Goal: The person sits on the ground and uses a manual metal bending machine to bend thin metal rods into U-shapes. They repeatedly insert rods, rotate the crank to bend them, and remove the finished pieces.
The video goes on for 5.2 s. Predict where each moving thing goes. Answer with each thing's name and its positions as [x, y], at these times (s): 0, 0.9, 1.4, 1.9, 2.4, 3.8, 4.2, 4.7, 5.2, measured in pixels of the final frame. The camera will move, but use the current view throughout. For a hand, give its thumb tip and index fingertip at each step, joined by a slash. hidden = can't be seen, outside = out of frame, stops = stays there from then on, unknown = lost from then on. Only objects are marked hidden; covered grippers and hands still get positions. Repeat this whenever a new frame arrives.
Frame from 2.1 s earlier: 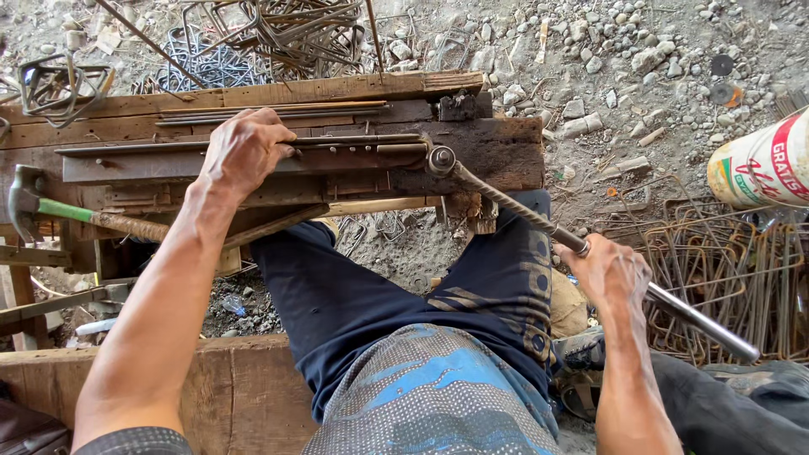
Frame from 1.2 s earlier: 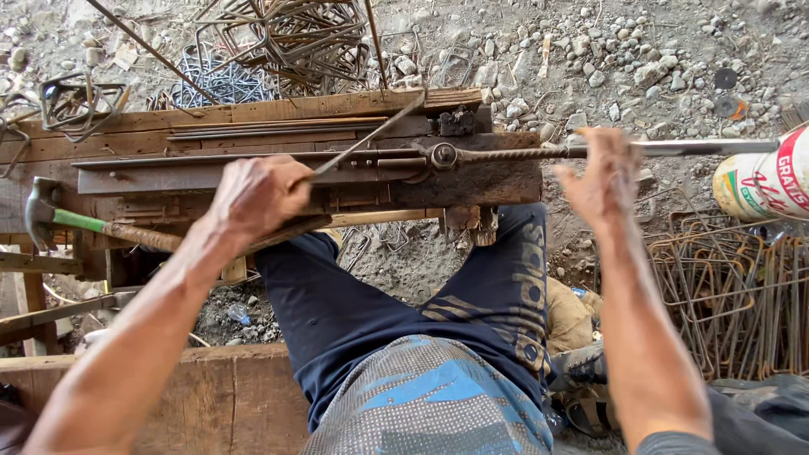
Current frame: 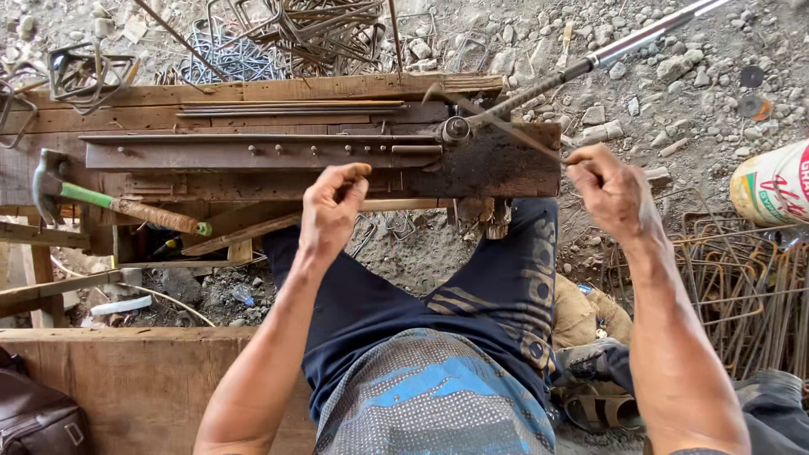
long metal bending lever: [588, 64] [588, 64] [576, 42] [599, 65] [625, 207] [628, 199] [629, 202] [624, 202] [616, 133]
thin metal rod: [496, 123] [478, 145] [487, 146] [492, 150] [448, 212] [441, 219] [399, 215] [398, 211] [418, 160]
left hand: [364, 184]/[369, 171] [391, 158]/[391, 145] [388, 159]/[388, 145] [386, 156]/[386, 145] [375, 161]/[373, 133] [450, 282]/[456, 258] [413, 292]/[415, 274] [422, 290]/[422, 276] [459, 273]/[456, 260]
right hand: [572, 170]/[572, 167] [531, 148]/[531, 150] [566, 74]/[547, 62] [579, 85]/[594, 69] [588, 209]/[623, 222] [605, 192]/[626, 204] [605, 195]/[621, 208] [574, 207]/[598, 175] [438, 230]/[444, 226]

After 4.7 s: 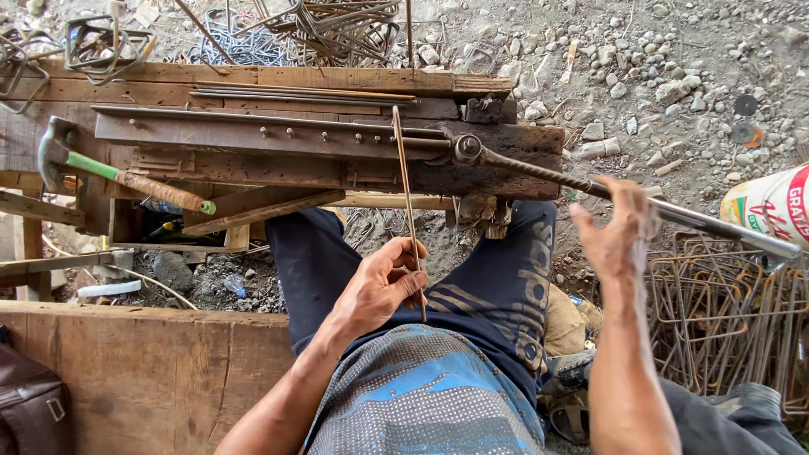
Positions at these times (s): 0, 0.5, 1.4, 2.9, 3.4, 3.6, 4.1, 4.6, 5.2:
long metal bending lever: [626, 200] [623, 131] [623, 131] [608, 84] [621, 220] [617, 240] [615, 241] [624, 229] [595, 84]
thin metal rod: [407, 196] [430, 148] [441, 138] [458, 146] [444, 146] [446, 153] [446, 151] [448, 141] [402, 163]
left hand: [426, 274]/[427, 261] [462, 263]/[459, 249] [393, 169]/[394, 145] [391, 177]/[393, 150] [385, 202]/[385, 186] [436, 243]/[442, 222] [443, 248]/[451, 234] [445, 209]/[458, 200] [416, 253]/[425, 233]
right hand: [576, 206]/[601, 177] [445, 218]/[450, 215] [487, 143]/[485, 146] [591, 102]/[603, 89] [590, 217]/[623, 235] [589, 237]/[614, 253] [604, 236]/[613, 248] [597, 228]/[618, 240] [472, 224]/[473, 211]

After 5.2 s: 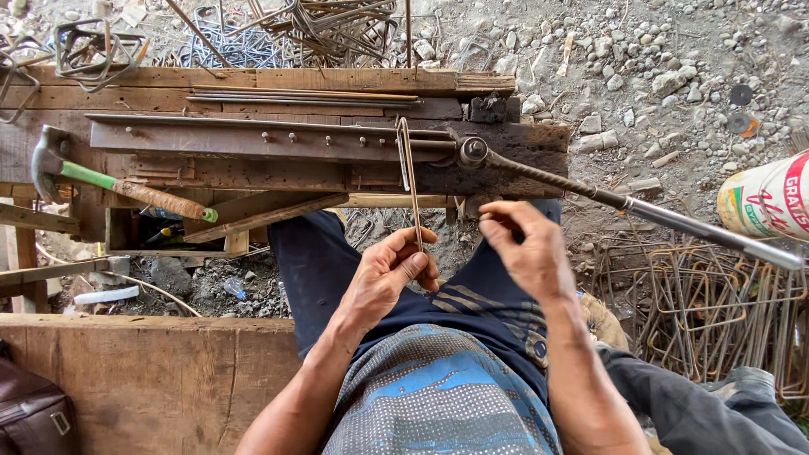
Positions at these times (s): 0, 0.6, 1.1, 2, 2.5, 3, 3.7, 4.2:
long metal bending lever: [629, 205] [629, 205] [629, 205] [579, 61] [595, 76] [632, 181] [617, 245] [622, 227]
thin metal rod: [408, 164] [417, 142] [419, 139] [425, 139] [425, 139] [431, 138] [426, 158] [427, 165]
left hand: [425, 256]/[434, 235] [428, 231]/[431, 204] [425, 197]/[450, 176] [429, 192]/[454, 177] [435, 189]/[437, 195] [435, 192]/[435, 200] [451, 197]/[440, 197] [416, 190]/[418, 182]
right hand: [481, 225]/[481, 212] [477, 190]/[473, 203] [484, 138]/[486, 145] [583, 70]/[575, 65] [585, 99]/[599, 77] [600, 185]/[637, 193] [601, 247]/[613, 254] [595, 230]/[619, 234]

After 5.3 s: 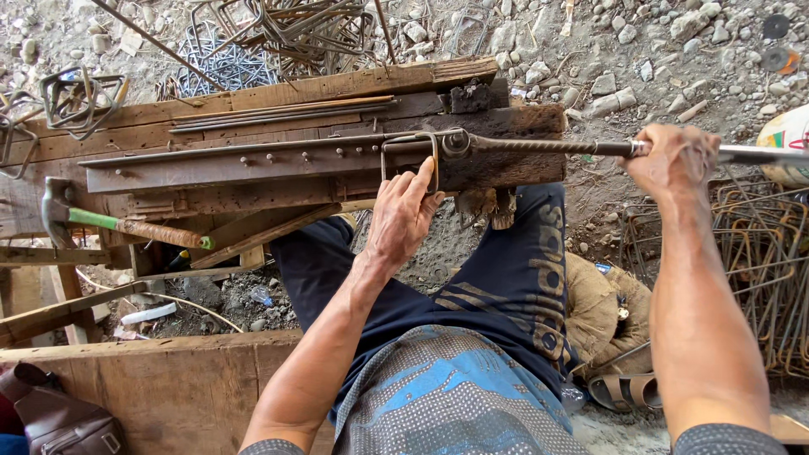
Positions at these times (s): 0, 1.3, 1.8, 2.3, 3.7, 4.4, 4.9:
long metal bending lever: [635, 149] [586, 33] [628, 114] [639, 171] [640, 204] [642, 194] [639, 190]
thin metal rod: [410, 158] [408, 160] [405, 159] [409, 159] [423, 153] [415, 146] [356, 92]
left hand: [442, 194]/[429, 158] [430, 199]/[434, 162] [436, 194]/[433, 156] [441, 189]/[443, 151] [449, 155]/[447, 148] [437, 159]/[447, 150] [302, 90]/[302, 81]
right hand: [619, 153]/[642, 157] [579, 50]/[600, 46] [610, 115]/[642, 130] [618, 171]/[641, 190] [603, 197]/[636, 222] [616, 180]/[641, 208] [605, 179]/[638, 210]

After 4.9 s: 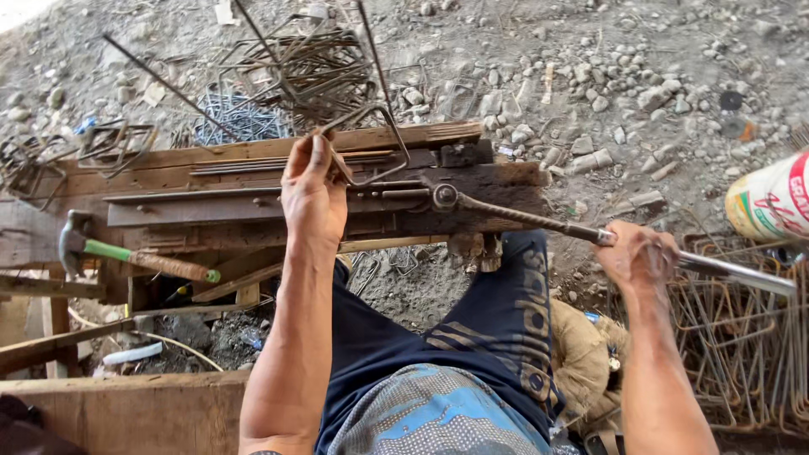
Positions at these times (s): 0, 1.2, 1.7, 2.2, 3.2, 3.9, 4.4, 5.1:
long metal bending lever: [609, 238] [606, 240] [594, 232] [596, 231] [589, 181] [535, 107] stops
thin metal rod: [363, 147] [25, 175] stops
thin metal rod: hidden [324, 176] [314, 169] [301, 164] [351, 195] [595, 211] [472, 203] [350, 185]
left hand: [319, 144]/[319, 137] [16, 221]/outside [265, 180]/[264, 149] [264, 164]/[259, 161] [326, 219]/[333, 214] [480, 273]/[485, 262] [419, 239]/[425, 215] [330, 194]/[330, 192]
right hand: [581, 227]/[611, 256] [612, 252]/[634, 265] [590, 234]/[614, 253] [586, 230]/[610, 252] [547, 197]/[552, 175] [599, 233]/[587, 231] [519, 238]/[519, 234] [458, 190]/[458, 186]

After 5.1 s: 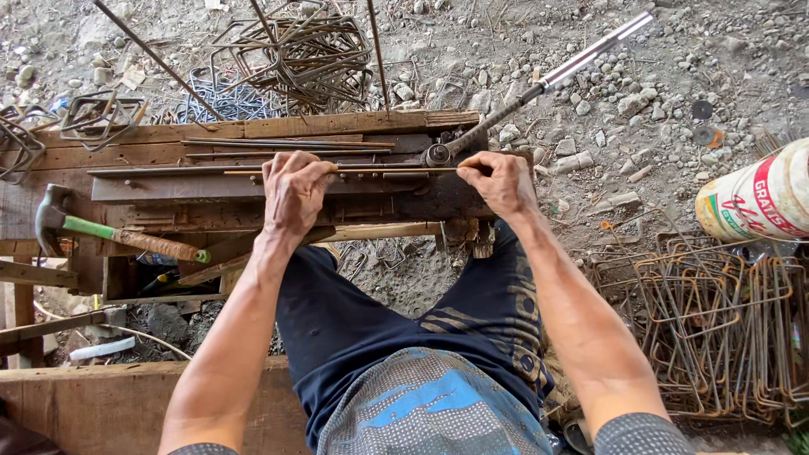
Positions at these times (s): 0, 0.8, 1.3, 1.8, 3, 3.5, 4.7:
long metal bending lever: [541, 86] [541, 86] [541, 86] [538, 83] [598, 203] [598, 238] [550, 91]
thin metal rod: [348, 171] [338, 174] [335, 173] [332, 182] [329, 174] [333, 174] [550, 129]
left hand: [334, 173]/[333, 171] [328, 172]/[329, 164] [327, 171]/[328, 164] [327, 170]/[328, 162] [324, 173]/[326, 162] [332, 173]/[328, 170] [437, 213]/[443, 207]
right hand: [460, 173]/[460, 170] [447, 173]/[449, 170] [450, 169]/[454, 162] [550, 109]/[539, 87] [582, 213]/[610, 218] [589, 241]/[603, 234] [558, 206]/[547, 196]

